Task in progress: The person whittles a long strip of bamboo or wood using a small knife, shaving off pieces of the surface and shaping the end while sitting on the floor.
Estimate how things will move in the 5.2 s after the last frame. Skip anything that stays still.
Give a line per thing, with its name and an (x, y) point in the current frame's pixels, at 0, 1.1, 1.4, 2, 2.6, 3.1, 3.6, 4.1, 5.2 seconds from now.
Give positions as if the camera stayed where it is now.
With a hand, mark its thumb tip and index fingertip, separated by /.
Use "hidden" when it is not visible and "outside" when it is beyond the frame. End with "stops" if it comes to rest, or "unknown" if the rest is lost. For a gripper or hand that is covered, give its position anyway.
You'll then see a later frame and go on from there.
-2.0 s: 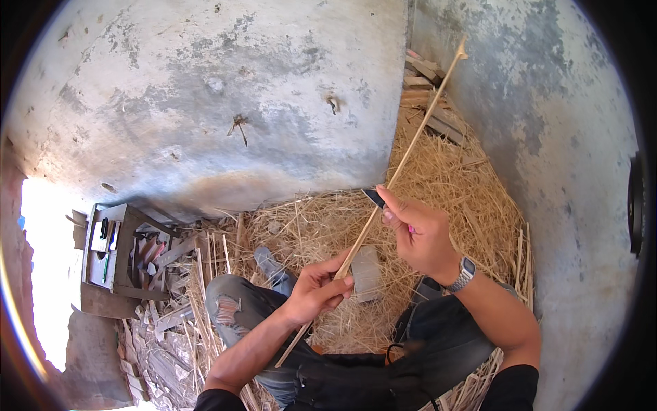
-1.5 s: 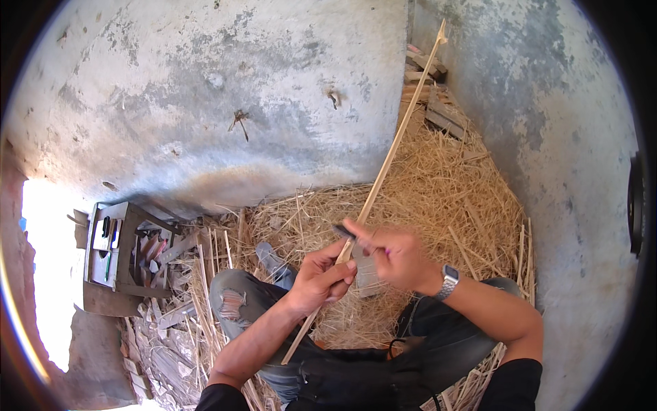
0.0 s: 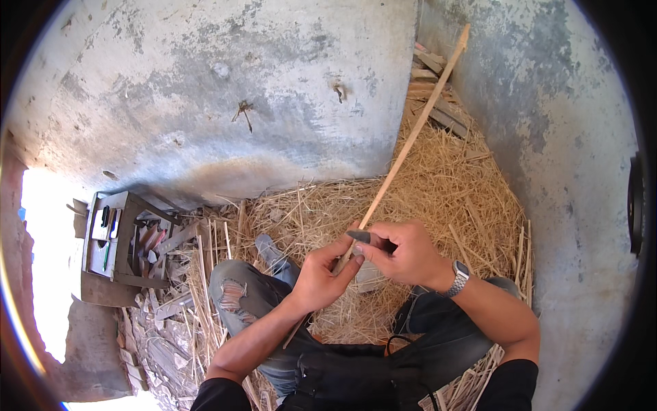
long bamboo strip: (378, 199) (379, 203) (380, 206) (392, 216) (380, 195) (383, 202) (377, 210) (378, 213) (374, 201)
small knife with pink handle: (377, 241) (381, 242) (375, 257) (361, 280) (385, 245) (401, 227) (374, 256) (386, 243) (395, 261)
left hand: (356, 261)/(359, 232) (351, 247)/(364, 246) (352, 238)/(363, 257) (358, 248)/(361, 273) (354, 230)/(363, 253) (366, 250)/(366, 233) (362, 249)/(360, 228) (364, 249)/(372, 246) (361, 246)/(366, 224)
right hand: (363, 252)/(364, 238) (369, 248)/(383, 250) (361, 259)/(374, 255) (357, 277)/(364, 274) (363, 247)/(380, 250) (376, 226)/(396, 236) (368, 256)/(379, 254) (372, 251)/(376, 232) (370, 233)/(367, 238)

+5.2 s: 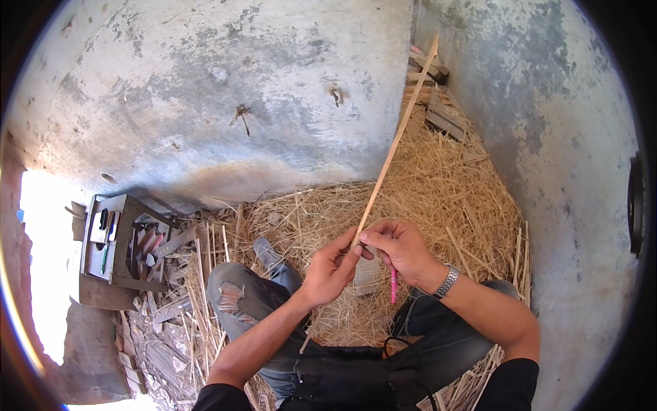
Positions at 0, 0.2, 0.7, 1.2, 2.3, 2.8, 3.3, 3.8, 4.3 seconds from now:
long bamboo strip: (371, 203) (369, 201) (364, 204) (365, 203) (363, 214) (367, 206) (373, 208) (376, 211) (383, 223)
small knife with pink handle: (392, 263) (390, 267) (374, 265) (374, 233) (367, 250) (365, 249) (388, 237) (379, 248) (377, 256)
left hand: (358, 248)/(363, 227) (357, 248)/(363, 225) (349, 245)/(357, 227) (354, 242)/(366, 229) (355, 248)/(365, 259) (360, 250)/(368, 242) (365, 260)/(360, 230) (362, 259)/(357, 235) (359, 263)/(366, 269)
right hand: (367, 235)/(364, 240) (364, 236)/(362, 241) (361, 258)/(355, 246) (374, 242)/(372, 237) (360, 247)/(371, 250) (358, 239)/(365, 254) (375, 241)/(370, 222) (373, 248)/(374, 246) (365, 256)/(378, 255)

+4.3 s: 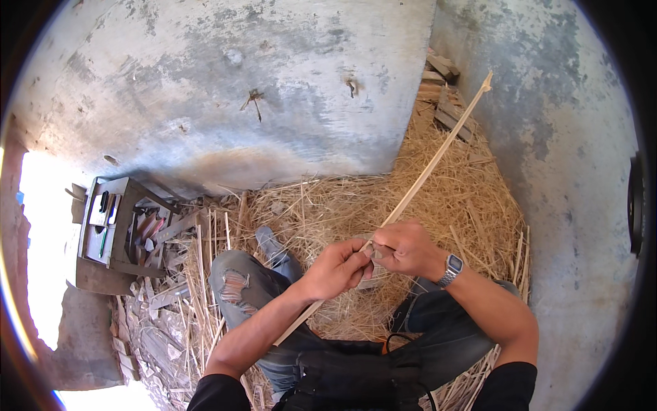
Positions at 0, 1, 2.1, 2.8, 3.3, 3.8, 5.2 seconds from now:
long bamboo strip: (393, 216) (409, 208) (385, 213) (401, 201) (401, 199) (402, 190) (382, 198)
small knife with pink handle: (386, 249) (411, 232) (331, 306) (450, 202) (415, 229) (412, 220) (382, 231)
left hand: (368, 255)/(374, 262) (381, 253)/(388, 261) (381, 240)/(375, 231) (378, 251)/(385, 233) (376, 255)/(371, 229) (365, 240)/(374, 256) (368, 246)/(376, 231)
right hand: (374, 248)/(388, 249) (396, 235)/(401, 241) (341, 305)/(344, 305) (418, 210)/(428, 205) (397, 230)/(396, 231) (388, 228)/(392, 234) (383, 239)/(388, 236)

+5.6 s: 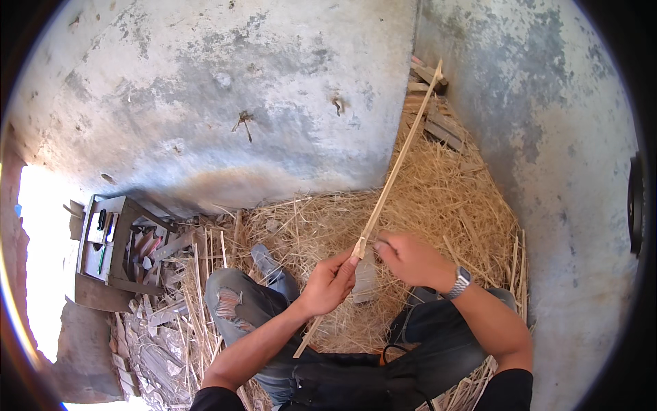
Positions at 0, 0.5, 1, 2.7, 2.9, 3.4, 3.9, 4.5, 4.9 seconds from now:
long bamboo strip: (376, 213) (383, 213) (378, 216) (384, 203) (384, 202) (370, 218) (387, 208) (392, 212) (395, 214)
small knife with pink handle: (381, 245) (396, 240) (388, 248) (378, 244) (376, 251) (369, 256) (383, 238) (398, 247) (398, 243)
left hand: (354, 259)/(365, 257) (362, 265)/(369, 248) (360, 265)/(364, 248) (353, 257)/(370, 250) (351, 257)/(367, 248) (357, 266)/(357, 242) (357, 271)/(363, 245) (360, 273)/(362, 244) (356, 274)/(364, 238)
right hand: (380, 246)/(383, 245) (382, 243)/(383, 231) (381, 247)/(377, 238) (388, 252)/(374, 220) (387, 255)/(370, 221) (377, 264)/(352, 233) (383, 249)/(368, 218) (383, 252)/(388, 240) (378, 251)/(381, 248)

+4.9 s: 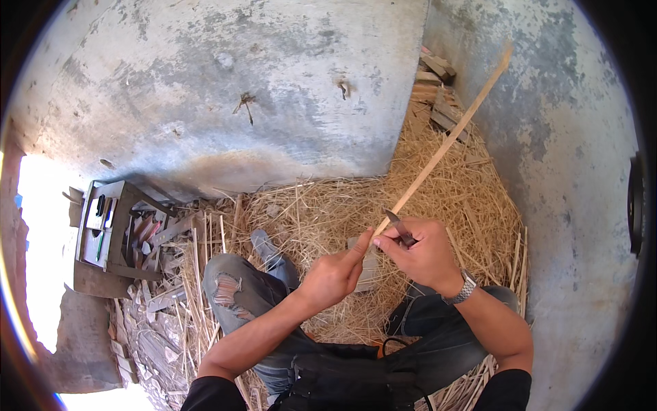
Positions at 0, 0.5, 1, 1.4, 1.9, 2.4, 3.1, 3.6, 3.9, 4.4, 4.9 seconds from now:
long bamboo strip: (400, 203) (382, 222) (377, 206) (386, 203) (382, 199) (385, 198) (367, 206) (385, 200) (387, 206) (386, 203) (398, 206)
small knife with pink handle: (403, 233) (375, 264) (407, 224) (411, 224) (380, 231) (378, 233) (370, 226) (396, 238) (393, 243) (415, 223) (411, 231)
right hand: (382, 242)/(386, 239) (366, 271)/(371, 268) (378, 235)/(385, 229) (389, 217)/(383, 228) (384, 237)/(391, 243) (380, 240)/(387, 242) (371, 234)/(375, 232) (379, 236)/(377, 220) (384, 243)/(377, 231) (388, 234)/(391, 228) (382, 237)/(385, 244)

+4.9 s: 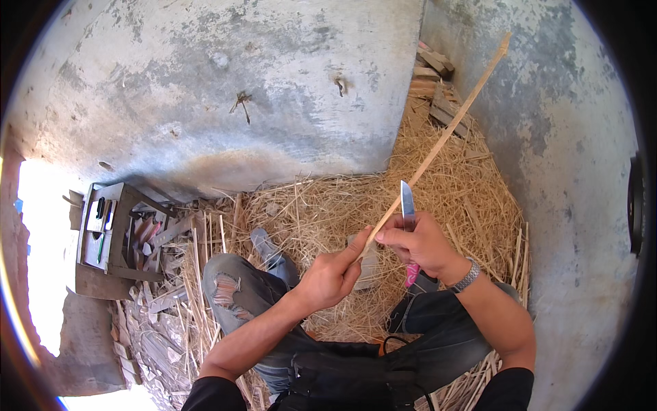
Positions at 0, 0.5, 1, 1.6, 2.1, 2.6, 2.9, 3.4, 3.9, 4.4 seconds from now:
long bamboo strip: (396, 203) (399, 203) (378, 188) (400, 200) (394, 199) (398, 198) (396, 198) (373, 211) (392, 200) (395, 210)
small knife with pink handle: (410, 228) (405, 232) (419, 227) (401, 237) (413, 228) (382, 234) (379, 236) (367, 240) (396, 239) (394, 249)
left hand: (358, 263)/(365, 224) (360, 264)/(366, 223) (352, 252)/(355, 222) (362, 264)/(371, 234) (357, 259)/(374, 237) (360, 260)/(374, 241) (359, 260)/(372, 235) (357, 260)/(362, 232) (361, 264)/(370, 233) (365, 265)/(372, 237)
right hand: (380, 235)/(383, 242) (383, 233)/(384, 239) (382, 249)/(399, 247) (386, 235)/(389, 237) (405, 227)/(404, 228) (386, 241)/(392, 242) (382, 246)/(387, 243) (376, 248)/(376, 237) (383, 237)/(381, 227) (382, 248)/(385, 238)

